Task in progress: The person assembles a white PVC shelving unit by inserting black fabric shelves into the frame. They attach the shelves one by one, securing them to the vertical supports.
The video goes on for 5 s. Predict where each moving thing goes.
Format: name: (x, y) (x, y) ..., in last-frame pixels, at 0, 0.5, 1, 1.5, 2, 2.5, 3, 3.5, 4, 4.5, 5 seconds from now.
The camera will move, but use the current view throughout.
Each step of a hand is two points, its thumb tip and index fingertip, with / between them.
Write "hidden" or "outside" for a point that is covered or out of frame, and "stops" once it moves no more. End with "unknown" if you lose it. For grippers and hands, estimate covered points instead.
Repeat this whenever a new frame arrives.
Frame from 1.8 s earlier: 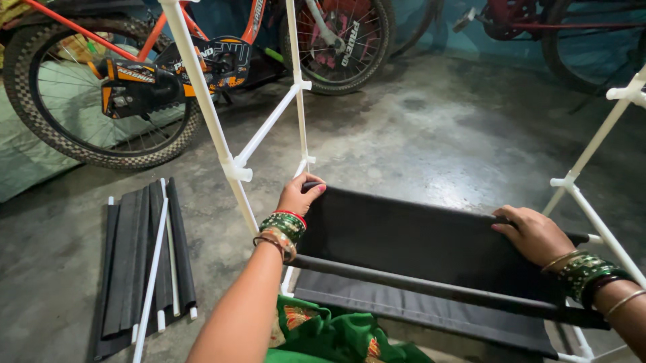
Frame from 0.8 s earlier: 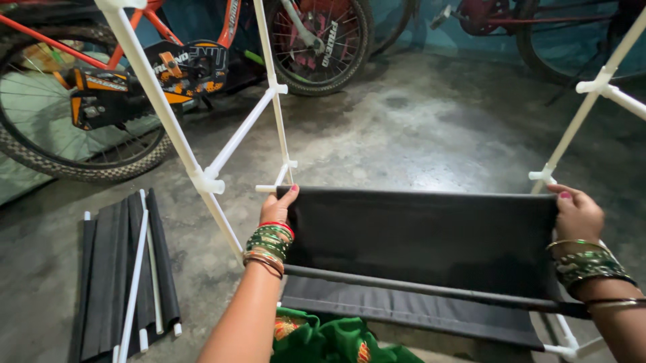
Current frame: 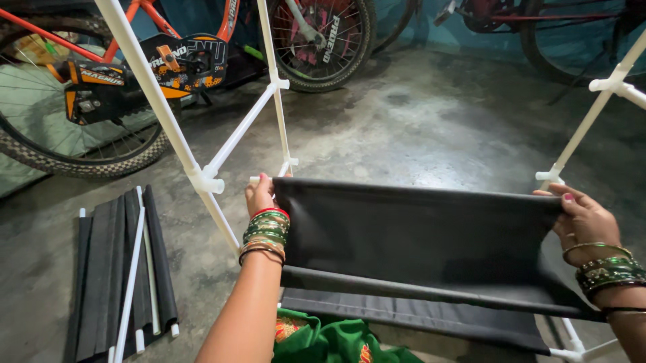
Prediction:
black fabric shelf: (416, 242) (409, 239) (411, 235) (382, 250) (382, 252) (390, 261) (386, 263) (384, 255) stops
white PVC rack frame: (242, 128) (242, 128) (242, 128) (242, 128) (235, 137) (229, 149) stops
left hand: (261, 173)/(263, 172) (260, 174)/(261, 171) (268, 175)/(269, 174) (299, 168)/(300, 166) (291, 155)/(284, 153) (288, 160)/(288, 164) stops
right hand: (567, 193)/(551, 186) (561, 187)/(543, 182) (562, 184)/(580, 175) (373, 205)/(379, 195) (373, 190)/(379, 188) (370, 196)/(378, 196) (369, 197)/(379, 197) (369, 187)/(371, 183) (370, 193)/(377, 191) (369, 197)/(374, 195) (369, 195)/(372, 190)

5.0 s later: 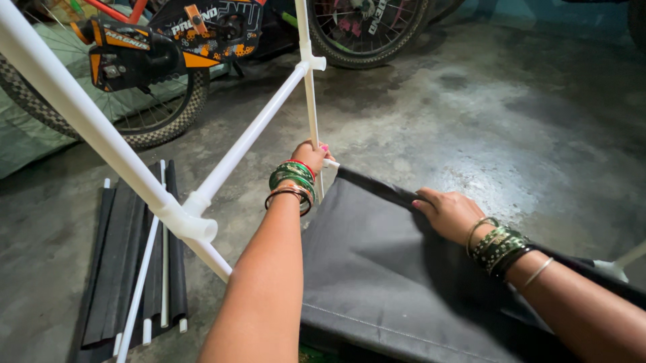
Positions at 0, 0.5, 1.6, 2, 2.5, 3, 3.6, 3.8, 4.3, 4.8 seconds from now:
black fabric shelf: (424, 280) (431, 277) (435, 275) (436, 279) (463, 268) (418, 258) (436, 258) (438, 257) (443, 254) (446, 252)
white PVC rack frame: (253, 131) (251, 125) (249, 132) (243, 131) (244, 121) (237, 94) (236, 86) (236, 91) (242, 88) (250, 76)
left hand: (325, 145)/(327, 153) (325, 146)/(328, 158) (328, 148)/(328, 163) (326, 147)/(327, 162) (380, 141)/(378, 138) outside/(641, 231) outside outside (639, 201)/(640, 202) (642, 198)/(641, 201)
right hand: (416, 202)/(419, 195) (415, 184)/(421, 179) (452, 195)/(468, 198) (450, 195)/(468, 199) outside outside outside outside outside outside

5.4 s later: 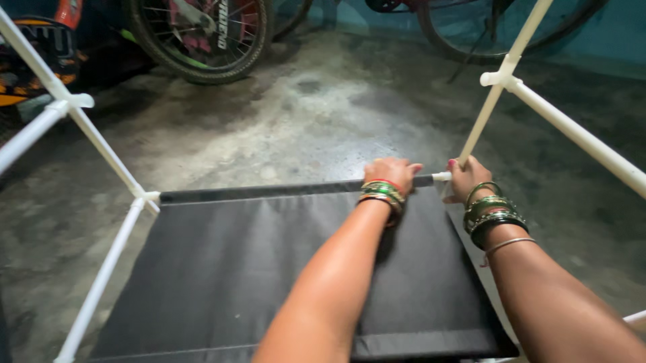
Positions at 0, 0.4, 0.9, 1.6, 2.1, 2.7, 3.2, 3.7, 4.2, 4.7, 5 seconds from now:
black fabric shelf: (298, 267) (312, 279) (294, 267) (294, 267) (294, 267) (313, 205) (314, 192) (312, 159) stops
white PVC rack frame: (16, 147) outside (10, 202) (11, 178) (29, 164) outside outside outside outside (36, 143) (36, 143)
left hand: (420, 163)/(406, 169) (268, 189)/(254, 189) (164, 196)/(158, 201) (153, 194)/(160, 191) (164, 209)/(146, 193) (145, 262)/(144, 255) (115, 270)/(80, 275) (111, 257)/(107, 242) (112, 258)/(105, 246) (30, 301)/(53, 291) outside
right hand: (449, 161)/(450, 165) (440, 169)/(461, 171) (450, 166)/(455, 174) (439, 179)/(438, 165) (435, 180)/(449, 167) (493, 216)/(478, 210) (541, 221)/(491, 213) (538, 211)/(504, 196) (503, 213)/(484, 206) (291, 266)/(300, 261) (135, 337)/(142, 323)

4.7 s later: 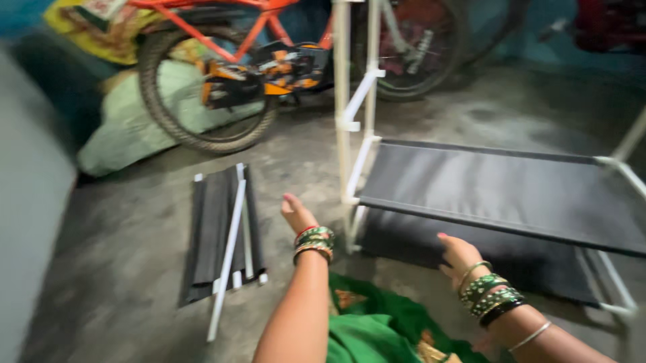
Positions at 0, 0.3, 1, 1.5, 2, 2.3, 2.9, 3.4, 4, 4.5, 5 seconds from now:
black fabric shelf: (214, 230) (214, 230) (214, 230) (214, 230) (213, 224) (217, 225) (212, 176) (243, 116) (434, 120) (492, 108) (507, 148)
white plastic rod: (228, 257) (228, 257) (232, 248) (266, 258) (272, 242) stops
left hand: (288, 192)/(287, 196) (240, 209)/(238, 215) (237, 282)/(229, 280) (256, 282)/(255, 278) (247, 267)/(224, 252) (237, 274)/(227, 271) (167, 284)/(157, 268) (63, 287)/(53, 273) (168, 232)/(174, 208) (250, 120)/(267, 96) (341, 77)/(348, 74)
right hand: (440, 235)/(443, 239) (335, 234)/(333, 232) (285, 274)/(268, 255) (282, 275)/(273, 261) (270, 260)/(274, 259) (275, 258)/(281, 257) (281, 211)/(285, 212) (336, 73)/(325, 91) outside outside outside

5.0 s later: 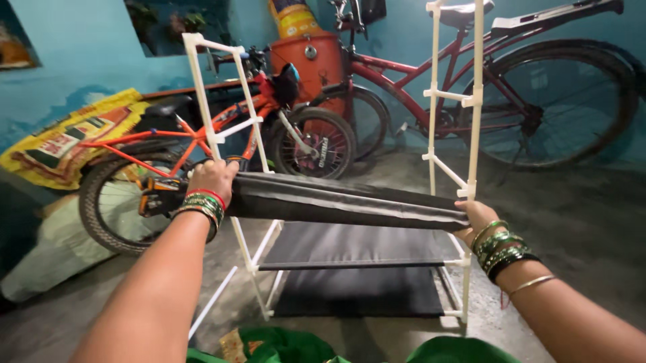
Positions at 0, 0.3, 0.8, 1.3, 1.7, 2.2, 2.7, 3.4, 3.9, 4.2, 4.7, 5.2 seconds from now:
black fabric shelf: (345, 202) (352, 208) (363, 224) (366, 250) (362, 249) (364, 252) (365, 253) (364, 257) (362, 257) (356, 256) (367, 260) (372, 260)
left hand: (225, 175)/(231, 173) (239, 170)/(246, 168) (266, 196)/(271, 193) (275, 229)/(275, 223) (274, 245)/(276, 238) (268, 250)/(273, 242) (272, 247)/(274, 239) (276, 271)/(279, 264) (276, 257)/(279, 248) (269, 244)/(269, 231) (265, 246)/(269, 234) (286, 252)/(291, 244)
right hand: (458, 202)/(457, 203) (464, 228)/(458, 227) (470, 240)/(473, 234) (470, 245)/(472, 238) (457, 244)/(464, 236) (467, 240)/(474, 237) (476, 240)/(468, 238) (465, 240)/(487, 238) (468, 241)/(482, 237) (467, 244)/(479, 242) (495, 242)/(492, 237) (497, 240)/(498, 235)

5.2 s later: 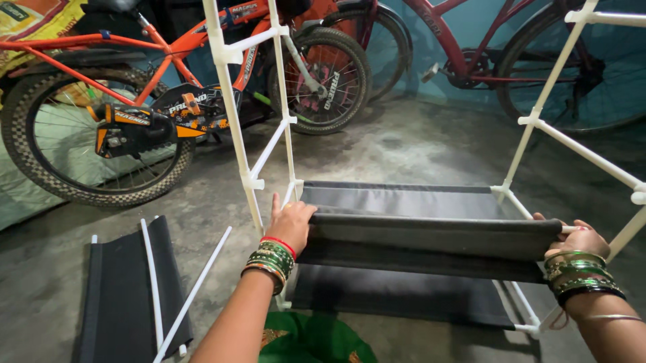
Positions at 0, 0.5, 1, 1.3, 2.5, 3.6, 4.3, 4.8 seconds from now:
black fabric shelf: (426, 244) (432, 246) (427, 240) (410, 235) (411, 237) (412, 237) (418, 231) (420, 234)
left hand: (308, 222)/(315, 211) (309, 211)/(309, 192) (282, 191)/(284, 181) (269, 183)/(272, 179) (246, 177)/(250, 170) (248, 174)/(252, 169) (259, 175)/(258, 180) (254, 175)/(256, 182)
right hand: (581, 230)/(582, 223) (590, 235)/(574, 230) (577, 251)/(578, 250) (544, 228)/(567, 223) (390, 209)/(388, 197) (385, 210)/(384, 198) (393, 198)/(391, 188) (392, 196)/(388, 187)

